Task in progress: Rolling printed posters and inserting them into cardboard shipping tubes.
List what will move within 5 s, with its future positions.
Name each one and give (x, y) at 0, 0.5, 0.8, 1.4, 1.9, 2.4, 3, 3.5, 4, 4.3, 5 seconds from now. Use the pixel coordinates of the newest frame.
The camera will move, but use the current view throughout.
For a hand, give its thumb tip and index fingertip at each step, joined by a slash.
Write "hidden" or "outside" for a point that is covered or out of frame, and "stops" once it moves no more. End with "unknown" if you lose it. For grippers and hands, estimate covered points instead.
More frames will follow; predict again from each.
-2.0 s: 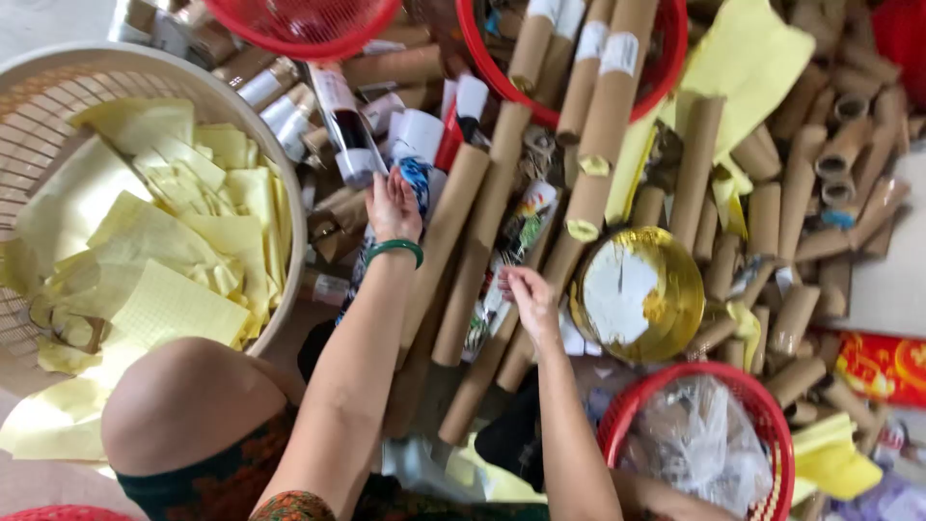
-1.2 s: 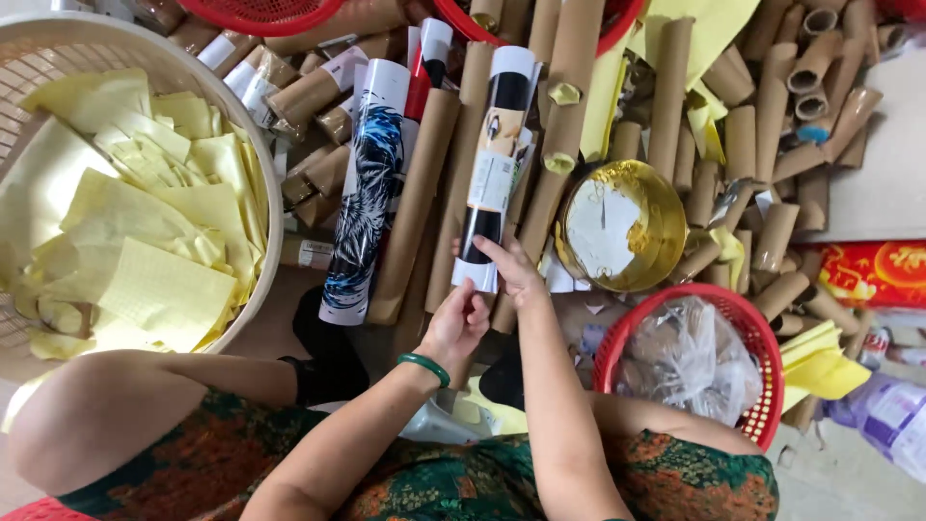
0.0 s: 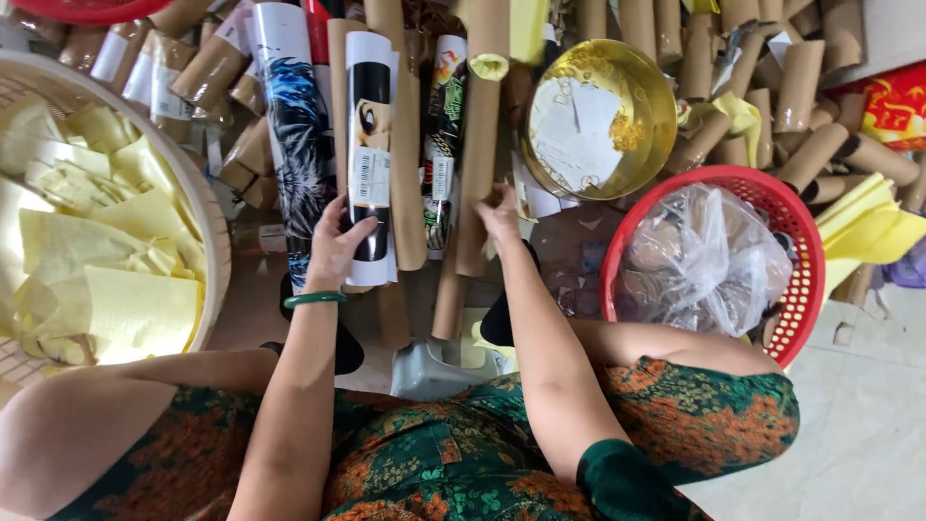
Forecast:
rolled black poster with printed eyes: (370, 159) (406, 175) (402, 172) (392, 164) (408, 181) (428, 191) (436, 185) (485, 220) (490, 225) (463, 203) (385, 166)
long brown cardboard tube: (479, 152) (457, 201) (450, 194) (512, 165) stops
brown cardboard shipping tube: (451, 275) (451, 275) (451, 275) (451, 275) (468, 242) (465, 207) (483, 177) stops
white barcode shipping label: (370, 177) (404, 190) (399, 185) (391, 181) (404, 197) (423, 203) (431, 196) (477, 225) (482, 228) (458, 213) (402, 187)
left hand: (372, 221)/(356, 192) (403, 230)/(386, 203) (402, 227)/(385, 201) (394, 221)/(377, 193) (403, 238)/(390, 211) (416, 241)/(409, 220) (425, 236)/(419, 215) (446, 256)/(458, 245) (451, 259)/(452, 242) (441, 249)/(438, 226) (408, 192)/(412, 186)
right hand: (474, 202)/(495, 185) (449, 248)/(442, 229) (448, 247)/(442, 220) (478, 226)/(483, 213) (465, 243)/(483, 219) (467, 219)/(471, 180) (482, 193)/(505, 167) (518, 155)/(503, 157) (533, 162)/(502, 166) (471, 205)/(467, 194) (448, 187)/(439, 189)

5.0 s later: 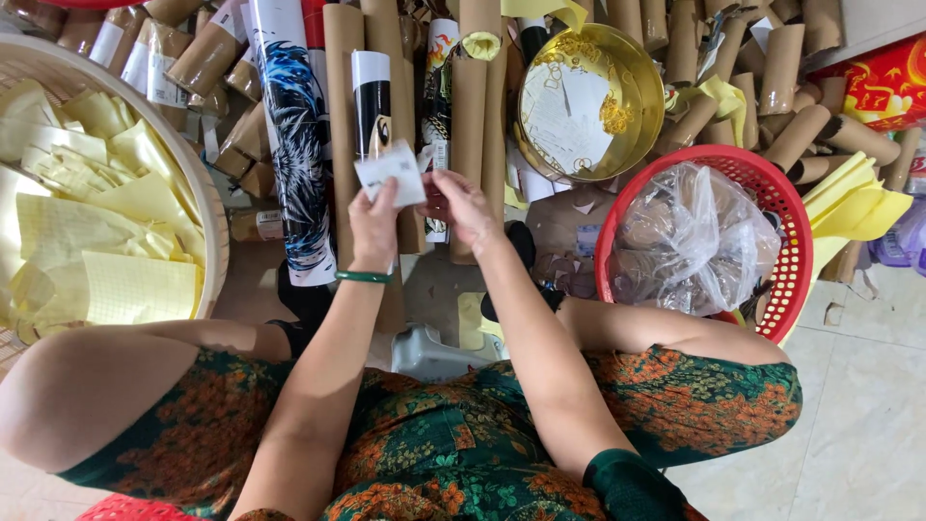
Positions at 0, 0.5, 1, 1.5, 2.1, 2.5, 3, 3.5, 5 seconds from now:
white barcode shipping label: (391, 175) (389, 171) (390, 176) (390, 175) (390, 176) (391, 178) (456, 175) (431, 176) (472, 187)
left hand: (397, 181)/(401, 176) (390, 175)/(398, 171) (389, 176)/(395, 171) (390, 177)/(395, 172) (391, 176)/(395, 171) (391, 177)/(395, 172) (427, 194)/(427, 183) (397, 185)/(404, 184) (471, 230)/(457, 198)
right hand: (437, 175)/(428, 178) (431, 194)/(427, 195) (432, 190)/(429, 193) (433, 189)/(429, 192) (435, 188)/(431, 191) (432, 190)/(430, 192) (435, 187)/(436, 190) (463, 182)/(465, 184) (477, 195)/(484, 187)

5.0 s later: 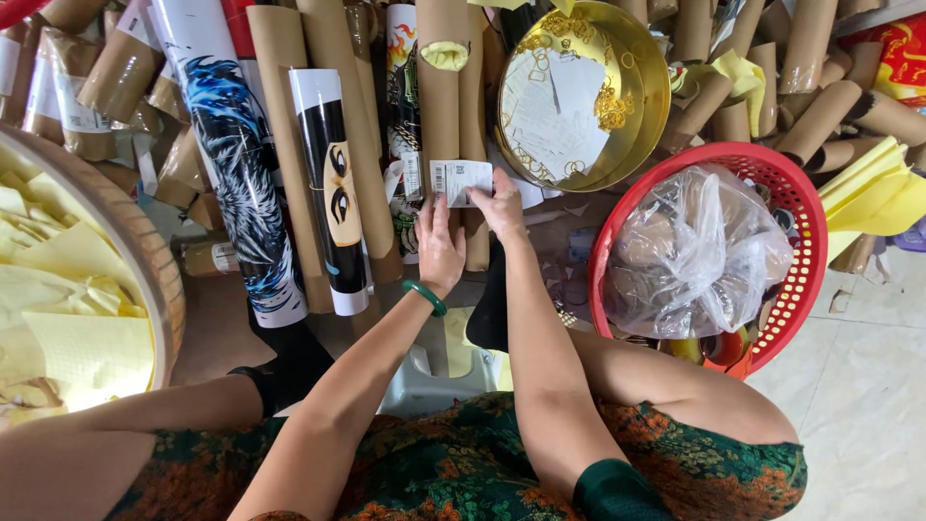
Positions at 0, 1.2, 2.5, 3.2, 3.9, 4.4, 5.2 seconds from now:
rolled black poster with printed eyes: (331, 191) (331, 191) (436, 253) (465, 231) (152, 221) hidden outside
brown cardboard shipping tube: (441, 152) (439, 208) (453, 214) stops
white barcode shipping label: (460, 182) (434, 200) hidden (487, 194) hidden hidden hidden
left hand: (460, 230)/(443, 196) (420, 208)/(452, 221) (432, 217)/(452, 219) (432, 201)/(457, 195) outside/(252, 17) outside outside
right hand: (467, 188)/(474, 178) (439, 208)/(446, 173) (480, 167)/(487, 159) (607, 125)/(649, 110) (380, 337)/(387, 300) (410, 298)/(409, 289) (434, 202)/(408, 191)

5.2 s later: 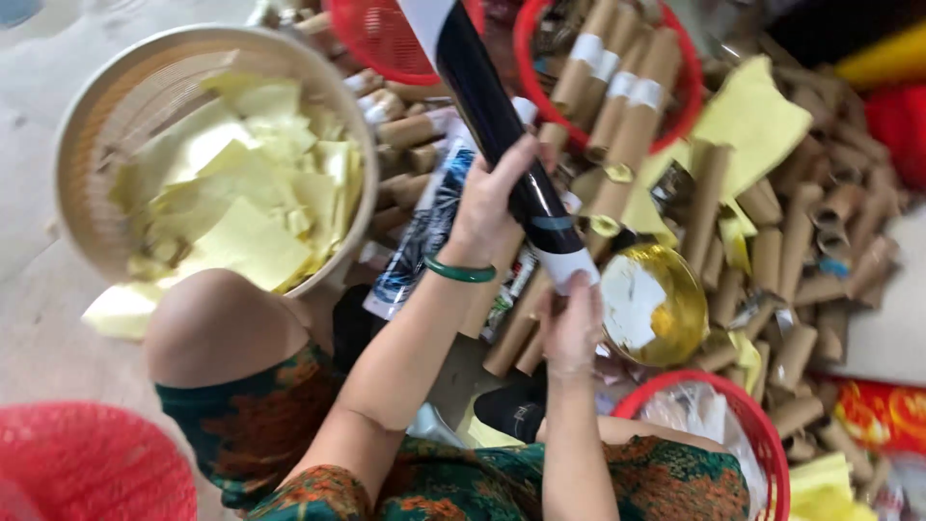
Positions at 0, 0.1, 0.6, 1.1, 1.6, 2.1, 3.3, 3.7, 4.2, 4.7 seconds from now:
rolled black poster with printed eyes: (499, 133) (471, 134) (301, 190) (261, 174) (335, 148) (510, 181) (544, 235) (646, 247) (702, 254) (873, 379)
large yellow paper sheet: hidden hidden hidden (337, 185) (425, 158) (591, 226) (616, 352) (688, 347) (771, 396) (753, 415)
yellow paper piece: hidden hidden hidden hidden hidden (521, 254) (489, 310) stops
left hand: (526, 137)/(534, 135) (507, 163)/(507, 146) (323, 184)/(281, 178) (301, 182)/(268, 193) (368, 168)/(360, 168) (532, 234)/(521, 223) (546, 282)/(570, 277) (641, 324)/(672, 281) (697, 340)/(737, 281) (774, 421)/(814, 374)
right hand: (582, 274)/(562, 265) (578, 254)/(553, 249) (384, 199)/(376, 195) (343, 203)/(351, 213) (484, 169)/(481, 178) (638, 245)/(637, 245) (718, 316)/(699, 285) (762, 360)/(760, 349) (856, 411)/(857, 403) (859, 464)/(893, 484)

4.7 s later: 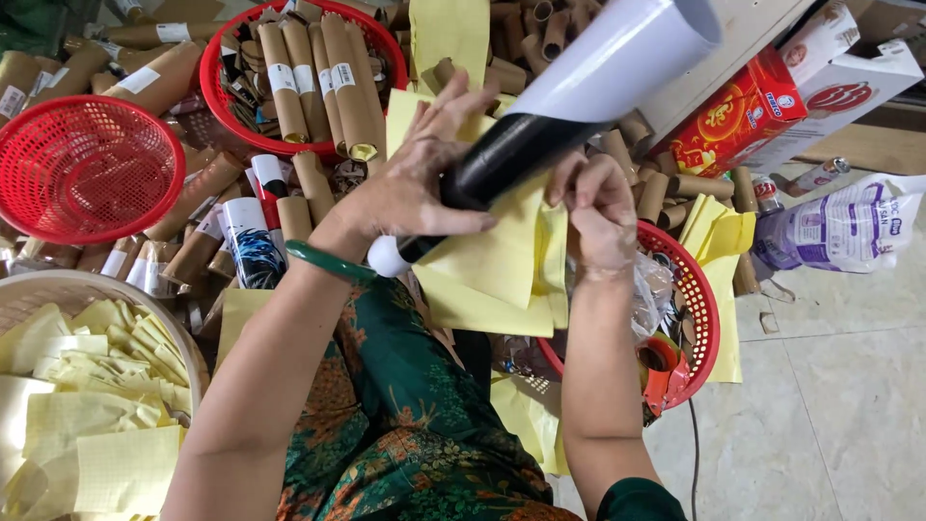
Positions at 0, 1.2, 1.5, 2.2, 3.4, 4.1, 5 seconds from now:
rolled black poster with printed eyes: (528, 145) (320, 308) (308, 355) (296, 376) (309, 364) (289, 374) (301, 373)
large yellow paper sheet: (485, 239) (326, 381) (319, 364) (331, 363) (303, 339) (293, 332) (314, 332)
yellow gridded paper piece: hidden (418, 207) (418, 207) (418, 207) (418, 207) (439, 202) (458, 250)
left hand: (487, 233)/(496, 176) (316, 334)/(302, 301) (353, 361)/(319, 308) (345, 368)/(306, 337) (364, 387)/(326, 332) (308, 395)/(310, 331) (321, 388)/(325, 338)
right hand: (573, 208)/(591, 202) (422, 273)/(430, 261) (445, 259)/(449, 254) (468, 261)/(463, 266) (449, 241)/(448, 232) (450, 225)/(447, 225) (446, 225)/(447, 229)

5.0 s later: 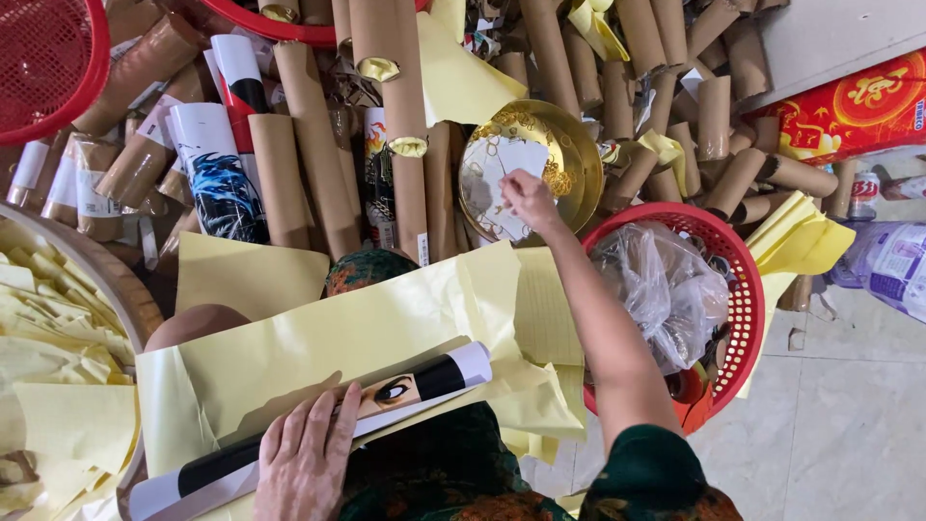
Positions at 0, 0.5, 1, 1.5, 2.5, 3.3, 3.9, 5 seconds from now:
rolled black poster with printed eyes: (315, 430) (318, 435) (326, 441) (321, 442) (383, 417) (351, 424) (320, 384) hidden
large yellow paper sheet: (333, 369) (335, 367) (339, 390) (336, 390) (390, 376) (361, 371) (327, 377) (362, 384)
small white card: (521, 162) (518, 160) (381, 320) (366, 406) (321, 414) (321, 414) (321, 414) hidden
left hand: (340, 445)/(348, 386) (338, 447)/(351, 385) (344, 456)/(354, 395) (346, 439)/(340, 380) (319, 452)/(316, 399) (222, 408)/(179, 370) (319, 434)/(294, 380) (233, 424)/(205, 411)
right hand: (501, 188)/(500, 190) (524, 169)/(523, 166) (423, 298)/(420, 291) (412, 374)/(414, 361) (434, 436)/(427, 435) (407, 436)/(398, 433) (368, 393)/(380, 368) (423, 403)/(379, 388)

